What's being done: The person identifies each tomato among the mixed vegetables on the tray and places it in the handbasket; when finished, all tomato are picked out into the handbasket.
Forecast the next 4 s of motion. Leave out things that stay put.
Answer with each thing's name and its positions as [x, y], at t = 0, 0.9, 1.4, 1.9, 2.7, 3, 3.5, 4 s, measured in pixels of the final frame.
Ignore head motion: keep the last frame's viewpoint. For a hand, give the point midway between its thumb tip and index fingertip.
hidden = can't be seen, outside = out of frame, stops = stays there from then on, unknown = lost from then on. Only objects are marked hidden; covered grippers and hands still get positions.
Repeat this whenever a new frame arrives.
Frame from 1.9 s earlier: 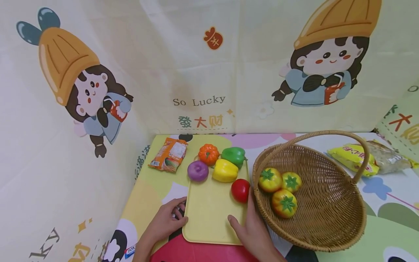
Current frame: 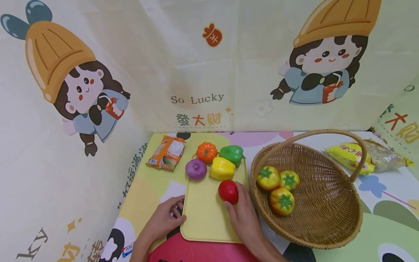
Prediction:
red tomato: [228, 192] [229, 211] [262, 208] [289, 181] [296, 164] [292, 161] [287, 160] [283, 162]
right hand: [231, 194] [230, 214] [267, 210] [296, 181] [300, 163] [297, 161] [290, 160] [286, 162]

